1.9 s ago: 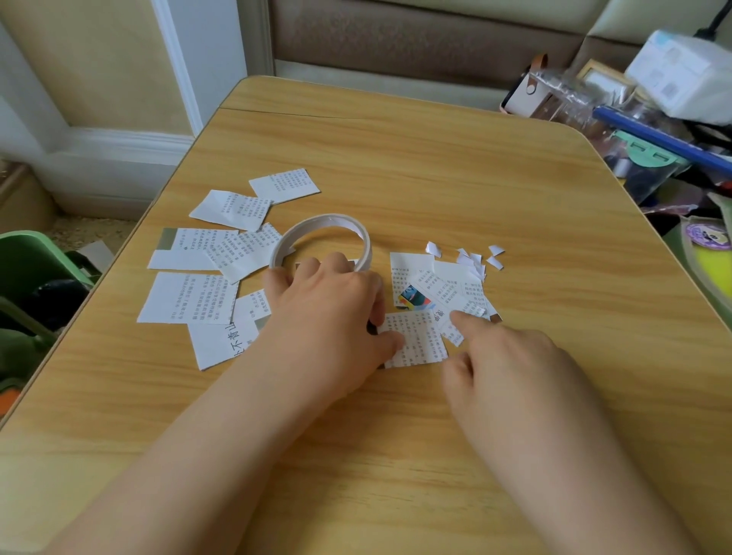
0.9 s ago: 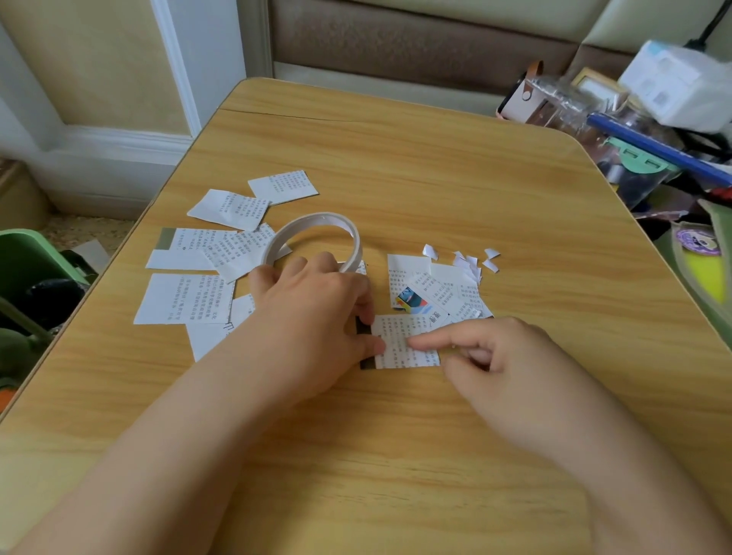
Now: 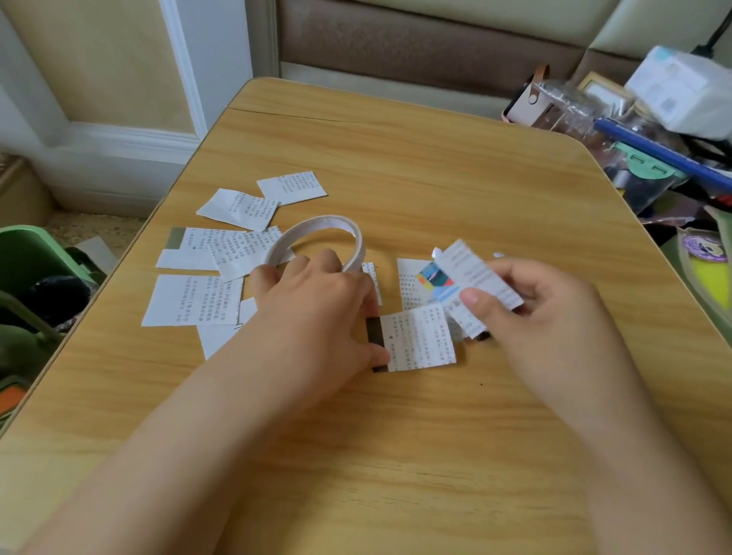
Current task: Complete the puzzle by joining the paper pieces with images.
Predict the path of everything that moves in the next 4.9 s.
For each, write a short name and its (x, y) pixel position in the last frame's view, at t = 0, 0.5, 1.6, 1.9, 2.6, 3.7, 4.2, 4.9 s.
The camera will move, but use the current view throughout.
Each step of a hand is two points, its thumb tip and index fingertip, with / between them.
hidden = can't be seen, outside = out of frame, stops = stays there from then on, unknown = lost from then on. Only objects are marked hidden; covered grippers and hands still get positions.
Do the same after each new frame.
white double-sided tape roll: (315, 254) (318, 255) (315, 252) (312, 251) (326, 212) (345, 203) (352, 204) (364, 209)
paper piece with colorful picture: (467, 286) (429, 334) (412, 342) (405, 344) (439, 288) (441, 265) (446, 264) (453, 263)
text paper piece with black stripe: (412, 339) (395, 366) hidden hidden hidden hidden hidden hidden
text paper piece with brown picture edge: (475, 332) (475, 332) (457, 324) (449, 299) (460, 336) stops
left hand: (404, 334)/(387, 293) (398, 324)/(390, 297) (407, 333)/(387, 288) (406, 330)/(389, 288) (412, 261)/(404, 260) (415, 227)/(411, 265) (425, 229)/(414, 268) (427, 238)/(420, 279)
right hand: (459, 290)/(455, 286) (420, 305)/(458, 335) (395, 340)/(415, 334) (393, 346)/(414, 346) (437, 290)/(453, 293) (452, 257)/(468, 268) (468, 258)/(476, 268) (472, 244)/(485, 263)

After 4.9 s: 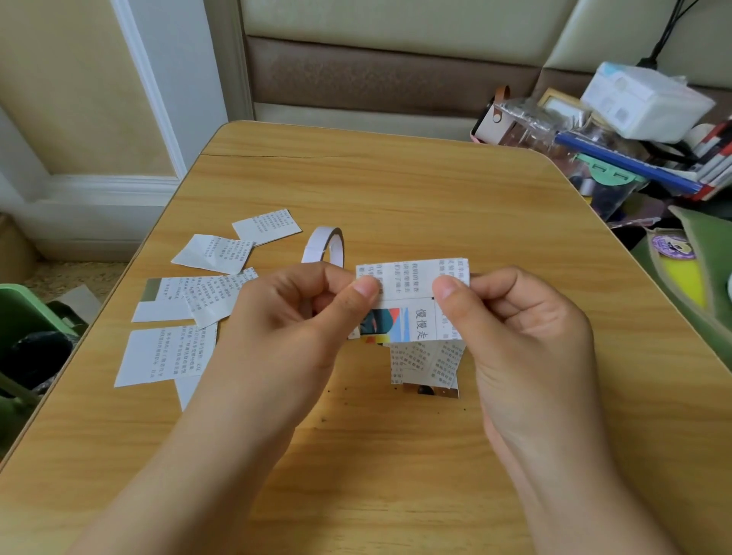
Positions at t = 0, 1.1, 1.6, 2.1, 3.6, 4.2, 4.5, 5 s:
white double-sided tape roll: (323, 255) (350, 268) (343, 260) (343, 263) (341, 281) (337, 280) (335, 280) (326, 280)
paper piece with colorful picture: (411, 301) (413, 339) (413, 300) (402, 320) (402, 322) (422, 303) (419, 309) (416, 310)
left hand: (384, 279)/(385, 316) (426, 319)/(425, 305) (409, 287)/(413, 303) (395, 281)/(411, 299) (420, 299)/(417, 312) (397, 290)/(399, 309) (409, 274)/(402, 294) (383, 265)/(389, 317)
right hand: (429, 280)/(443, 296) (426, 321)/(439, 325) (426, 294)/(439, 297) (417, 307)/(431, 312) (415, 305)/(424, 306) (438, 293)/(445, 286) (434, 297)/(440, 293) (422, 294)/(440, 292)

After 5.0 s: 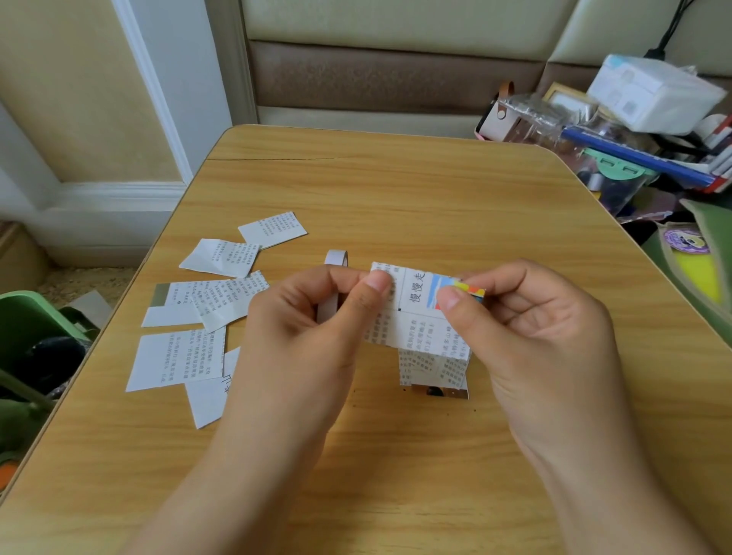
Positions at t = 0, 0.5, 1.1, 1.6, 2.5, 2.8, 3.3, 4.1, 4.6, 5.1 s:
white double-sided tape roll: (333, 283) (326, 284) (337, 290) (325, 290) (338, 290) (338, 291) (335, 287) (329, 288) (320, 266) (335, 286)
paper piece with colorful picture: (424, 311) (416, 305) (430, 313) (416, 302) (432, 292) (431, 293) (428, 292) (420, 286) (430, 274) (428, 271)
left hand: (390, 267)/(397, 319) (379, 264)/(394, 295) (399, 271)/(405, 307) (381, 261)/(392, 307) (402, 276)/(403, 316) (398, 273)/(397, 303) (395, 270)/(394, 308) (376, 263)/(382, 308) (355, 240)/(391, 276) (401, 265)/(392, 308)
right hand: (430, 296)/(449, 294) (441, 280)/(456, 303) (386, 308)/(437, 227) (427, 292)/(433, 242) (437, 282)/(426, 287) (443, 289)/(434, 301) (437, 291)/(419, 288) (443, 281)/(440, 297) (475, 264)/(455, 277) (458, 261)/(449, 273)

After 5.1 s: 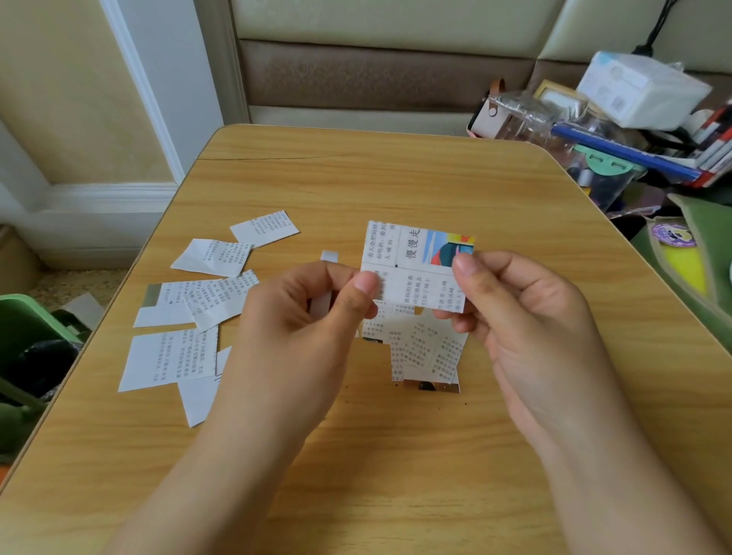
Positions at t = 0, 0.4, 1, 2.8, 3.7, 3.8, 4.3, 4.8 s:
white double-sided tape roll: (324, 283) (309, 279) (261, 239) (316, 256) (360, 269) (357, 269) (342, 275) (333, 312)
paper piece with colorful picture: (416, 267) (405, 272) (319, 308) (268, 276) stops
left hand: (388, 261)/(381, 304) (363, 263)/(369, 311) (280, 247)/(291, 212) (351, 312)/(357, 235) (377, 278)/(386, 310) (374, 277)/(380, 312) (369, 281)/(370, 317) (367, 298)/(358, 334)
right hand: (444, 257)/(436, 268) (425, 273)/(429, 292) (339, 300)/(344, 311) (362, 279)/(355, 250) (400, 276)/(384, 266) (399, 274)/(383, 256) (376, 288)/(367, 275) (373, 293)/(365, 299)

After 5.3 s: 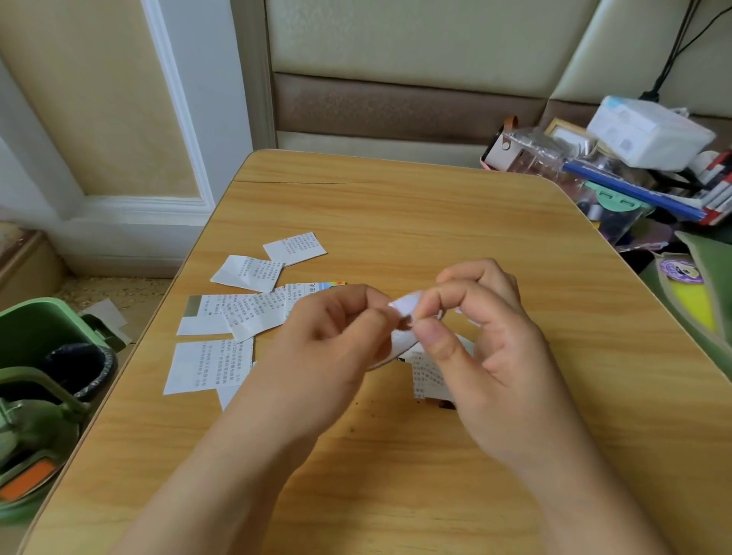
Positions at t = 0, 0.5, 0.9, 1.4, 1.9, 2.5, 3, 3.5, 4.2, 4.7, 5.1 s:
white double-sided tape roll: (397, 330) (375, 320) (386, 325) (396, 329) (393, 326) (387, 308) (368, 271) (381, 272) (384, 276) (394, 282) (394, 278)
small piece of double-sided tape: (413, 318) (417, 253) (404, 262) (402, 277) (396, 270) (367, 259) (438, 276) (460, 291) stops
left hand: (401, 300)/(409, 339) (413, 311)/(442, 277) (396, 300)/(428, 277) (405, 299)/(414, 288) (385, 287)/(403, 283) (337, 275)/(357, 262) (404, 326)/(443, 293) (419, 342)/(489, 285) (430, 335)/(438, 315) (414, 331)/(439, 311) (425, 345)/(492, 287)
right hand: (415, 316)/(410, 324) (455, 307)/(418, 250) (450, 320)/(403, 259) (462, 312)/(408, 256) (466, 314)/(419, 248) (476, 313)/(432, 271) (448, 296)/(444, 294) (453, 304)/(448, 304) (444, 306)/(450, 323) (456, 309)/(452, 317) (450, 311)/(443, 316)

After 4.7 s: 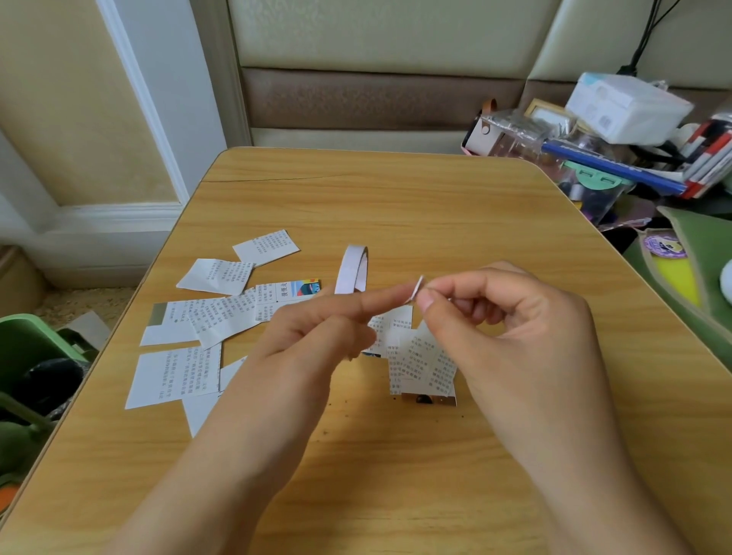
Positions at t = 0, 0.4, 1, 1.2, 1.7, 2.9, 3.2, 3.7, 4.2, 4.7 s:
white double-sided tape roll: (352, 276) (346, 273) (349, 276) (347, 275) (353, 276) (319, 269) (322, 271) (315, 267) (308, 263) (288, 280)
small piece of double-sided tape: (416, 287) (418, 286) (416, 289) (413, 288) (413, 293) (381, 278) (387, 300) (392, 309) (388, 310) (441, 257)
white tape backing scrap: hidden hidden hidden hidden (422, 292) (470, 298) hidden hidden hidden hidden
left hand: (374, 326)/(404, 303) (384, 341)/(449, 275) (378, 337)/(435, 291) (374, 337)/(435, 290) (390, 343)/(449, 286) (335, 309)/(393, 298) (337, 310)/(382, 324) unknown
right hand: (418, 300)/(412, 310) (412, 303)/(404, 309) (417, 305)/(410, 317) (406, 307)/(402, 303) (420, 313)/(423, 321) (489, 293)/(466, 283) (429, 284)/(413, 273) (386, 323)/(381, 313) (389, 318)/(385, 320) (441, 304)/(437, 265)

